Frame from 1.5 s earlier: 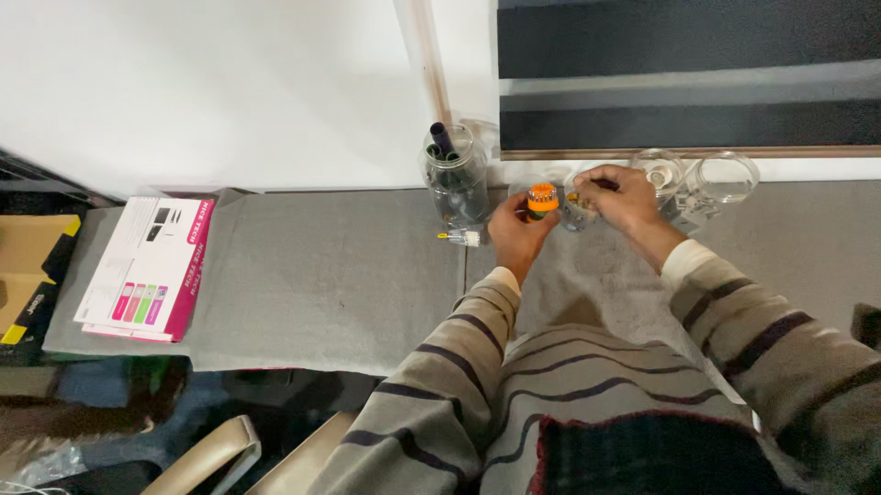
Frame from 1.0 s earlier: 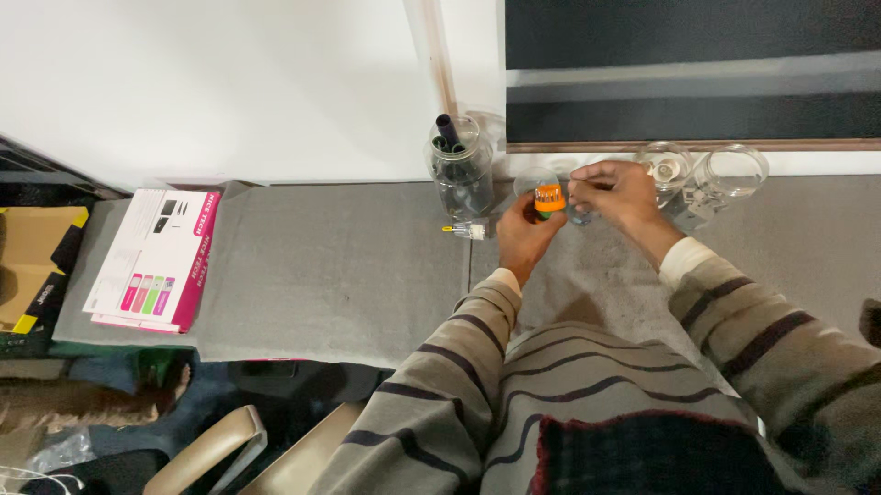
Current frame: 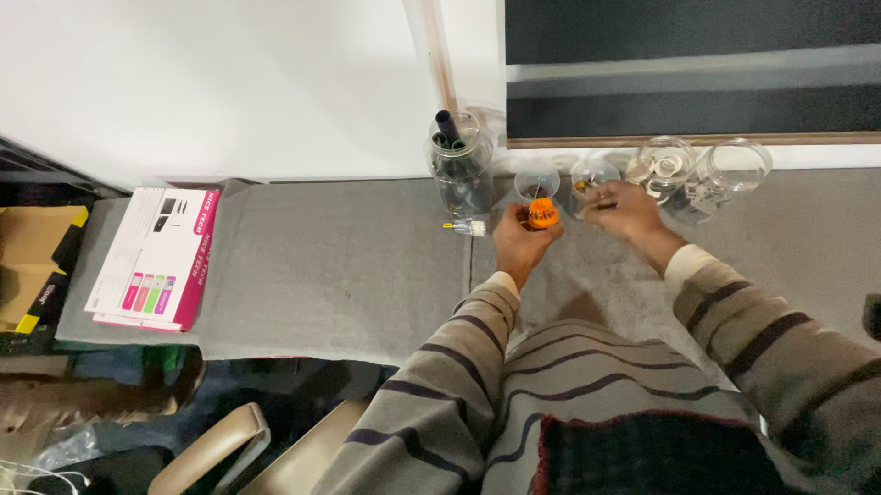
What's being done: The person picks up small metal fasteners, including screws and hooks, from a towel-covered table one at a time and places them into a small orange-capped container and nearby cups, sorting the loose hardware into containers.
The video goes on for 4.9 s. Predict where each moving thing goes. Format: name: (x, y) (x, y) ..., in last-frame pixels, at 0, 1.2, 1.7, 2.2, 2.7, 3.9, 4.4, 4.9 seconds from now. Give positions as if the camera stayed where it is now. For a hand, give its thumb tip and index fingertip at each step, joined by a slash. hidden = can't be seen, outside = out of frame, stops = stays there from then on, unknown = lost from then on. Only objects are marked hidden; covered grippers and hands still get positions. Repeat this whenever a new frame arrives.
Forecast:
orange screwdriver bit holder: (541, 214) (506, 272) (507, 269) (514, 263) (550, 233) (554, 241) (557, 254) (531, 261)
small metal bit: hidden (540, 243) (549, 254) (553, 262) (562, 215) (570, 232) (567, 245) hidden
left hand: (559, 224)/(533, 209) (522, 278)/(499, 263) (524, 274)/(500, 260) (529, 267)/(508, 252) (565, 243)/(552, 223) (571, 257)/(541, 227) (574, 269)/(555, 244) (547, 271)/(521, 256)
right hand: (584, 217)/(589, 203) (559, 257)/(549, 245) (556, 259)/(549, 250) (555, 264)/(557, 253) (569, 221)/(567, 214) (577, 248)/(572, 226) (573, 254)/(568, 242) (571, 277)/(567, 268)

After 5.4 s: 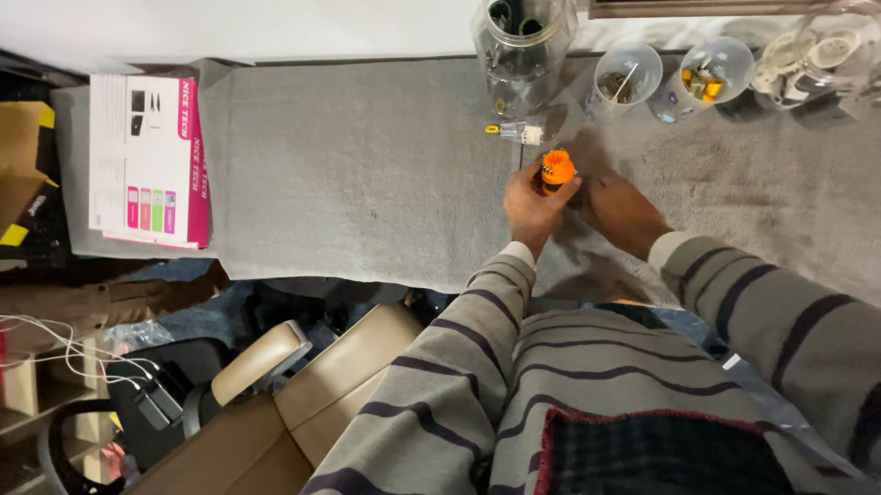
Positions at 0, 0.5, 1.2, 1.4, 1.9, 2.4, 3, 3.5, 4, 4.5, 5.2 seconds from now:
orange screwdriver bit holder: (556, 170) (567, 173) (571, 163) (571, 159) (530, 194) (533, 191) (530, 184) (521, 178) (522, 187) (552, 182) (573, 174)
thin metal fastener: hidden hidden hidden hidden hidden (571, 205) (600, 151) hidden hidden hidden hidden
small metal bit: hidden hidden hidden hidden hidden hidden hidden hidden (568, 209) (585, 175) (585, 173)
left hand: (577, 182)/(548, 163) (583, 188)/(556, 165) (594, 179)/(557, 159) (590, 177)/(559, 156) (550, 201)/(524, 188) (553, 198)/(525, 183) (549, 190)/(524, 178) (540, 185)/(517, 173) (541, 192)/(514, 180) (569, 195)/(543, 176) (592, 188)/(564, 165)
right hand: (580, 207)/(589, 194) (597, 172)/(594, 161) (595, 171)/(589, 150) (604, 167)/(609, 135) (595, 221)/(593, 209) (576, 210)/(584, 209) (599, 163)/(605, 163) (577, 169)/(578, 164) (570, 216)/(579, 208) (593, 182)/(595, 173) (591, 184)/(589, 164)

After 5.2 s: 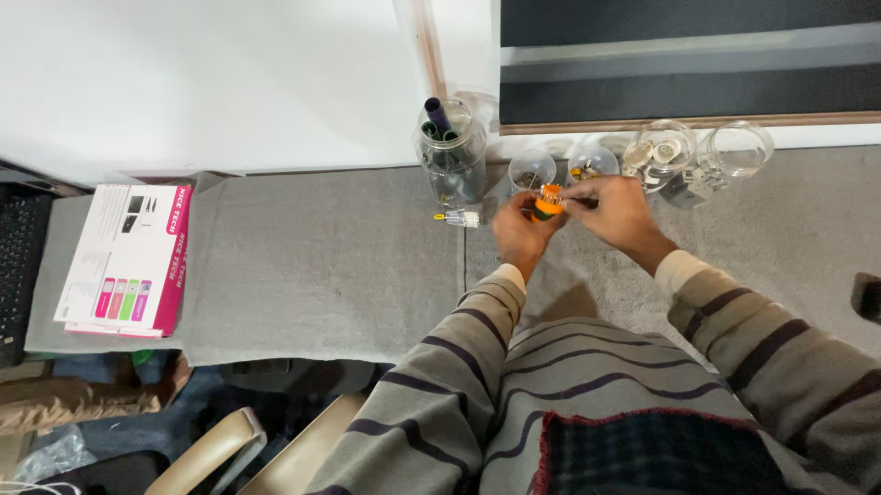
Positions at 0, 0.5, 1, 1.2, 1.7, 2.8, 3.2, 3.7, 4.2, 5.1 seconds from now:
orange screwdriver bit holder: (548, 203) (516, 213) (513, 220) (515, 218) (540, 192) (559, 187) (566, 187) (568, 187) (543, 211) (523, 226)
small metal bit: hidden hidden hidden hidden (567, 211) (596, 154) (580, 175) (578, 180) hidden hidden
left hand: (566, 213)/(539, 197) (532, 221)/(508, 213) (531, 228)/(505, 219) (532, 228)/(505, 220) (557, 201)/(534, 188) (573, 203)/(545, 182) (583, 205)/(558, 185) (585, 203)/(560, 181) (558, 221)/(534, 206) (535, 234)/(511, 220)
right hand: (565, 207)/(561, 191) (558, 238)/(558, 230) (535, 231)/(543, 229) (531, 231)/(549, 237) (564, 222)/(567, 211) (578, 185)/(586, 160) (577, 187)/(582, 170) (582, 187)/(584, 174) (590, 218)/(582, 198) (541, 242)/(555, 247)

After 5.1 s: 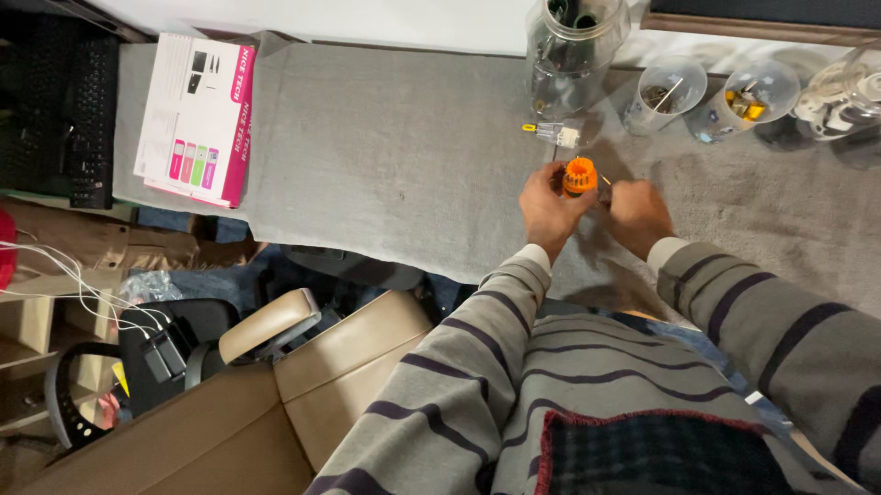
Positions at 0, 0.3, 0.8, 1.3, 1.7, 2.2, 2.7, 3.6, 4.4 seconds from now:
orange screwdriver bit holder: (580, 176) (579, 179) (633, 148) (688, 144) (688, 146) (699, 140) (652, 159) (679, 162) (690, 166)
small metal bit: hidden hidden (671, 137) (710, 139) (710, 138) (707, 143) hidden hidden hidden
small metal bit: hidden hidden hidden hidden (578, 223) (578, 223) (578, 223) (591, 236) hidden
left hand: (592, 188)/(566, 165) (591, 195)/(565, 170) (655, 164)/(629, 132) (714, 164)/(688, 124) (717, 164)/(687, 124) (723, 154)/(691, 117) (674, 171)/(641, 145) (704, 175)/(668, 141) (716, 182)/(680, 148)
right hand: (596, 198)/(611, 206) (596, 215)/(612, 216) (676, 143)/(678, 130) (711, 151)/(714, 136) (713, 147)/(719, 128) (713, 163)/(702, 132) (682, 202)/(699, 173) (594, 242)/(604, 232) (696, 207)/(700, 204)

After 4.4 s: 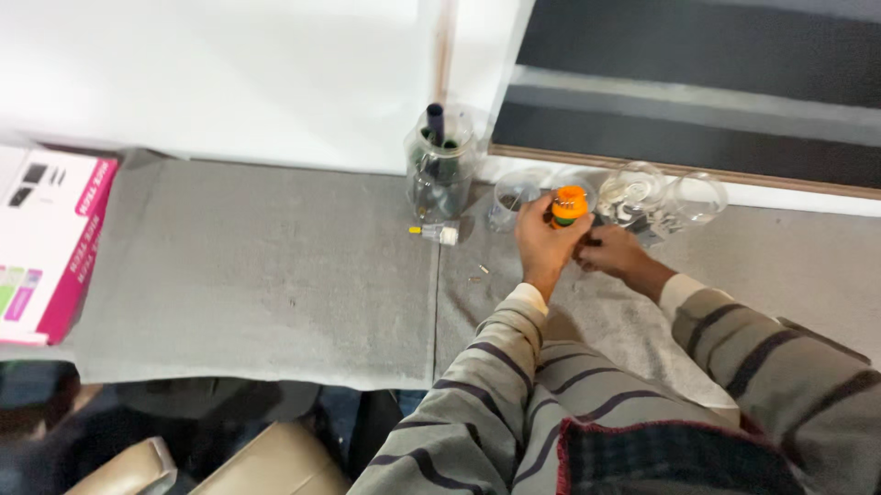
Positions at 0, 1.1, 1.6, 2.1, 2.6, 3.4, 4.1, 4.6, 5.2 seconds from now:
orange screwdriver bit holder: (569, 206) (578, 206) (578, 210) (579, 212) (563, 231) (503, 228) (501, 226) (504, 234) (526, 232)
small metal bit: hidden (606, 189) (604, 205) (592, 208) hidden hidden hidden hidden hidden
left hand: (589, 215)/(558, 195) (597, 219)/(573, 191) (597, 227)/(576, 194) (601, 227)/(576, 197) (578, 249)/(560, 221) (518, 240)/(492, 221) (518, 236)/(493, 216) (520, 243)/(495, 225) (542, 244)/(518, 223)
right hand: (575, 252)/(577, 252) (611, 196)/(614, 189) (607, 211)/(608, 205) (594, 215)/(592, 200) (583, 234)/(583, 214) (479, 266)/(484, 243) (502, 286)/(504, 276) (508, 291)/(516, 281) (548, 250)/(552, 252)

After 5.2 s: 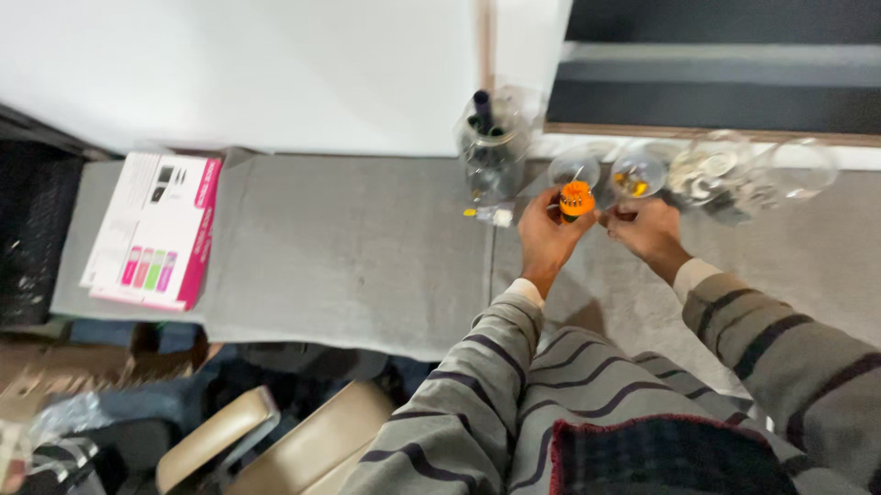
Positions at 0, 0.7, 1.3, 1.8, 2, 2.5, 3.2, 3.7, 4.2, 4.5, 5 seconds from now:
orange screwdriver bit holder: (575, 201) (642, 182) (650, 185) (651, 182) (648, 183) (584, 221) (511, 265) (521, 258) (592, 225) (649, 217) (666, 228)
small metal bit: (606, 219) (687, 174) (672, 171) (668, 176) hidden hidden hidden hidden hidden hidden hidden
small metal bit: hidden hidden hidden hidden hidden hidden (536, 276) (549, 266) (631, 222) (669, 213) hidden
left hand: (594, 213)/(567, 191) (662, 200)/(632, 170) (673, 205)/(646, 171) (673, 202)/(646, 170) (667, 199)/(646, 168) (601, 233)/(582, 208) (525, 272)/(500, 255) (539, 268)/(511, 249) (607, 239)/(583, 217) (660, 241)/(643, 209) (678, 254)/(656, 215)
right hand: (604, 219)/(609, 221) (700, 178)/(710, 170) (674, 184)/(685, 171) (680, 185)/(677, 160) (682, 188)/(675, 160) (621, 226)/(631, 200) (541, 279)/(542, 273) (549, 272)/(558, 268) (645, 217)/(649, 211) (680, 207)/(684, 197) (698, 227)/(701, 209)

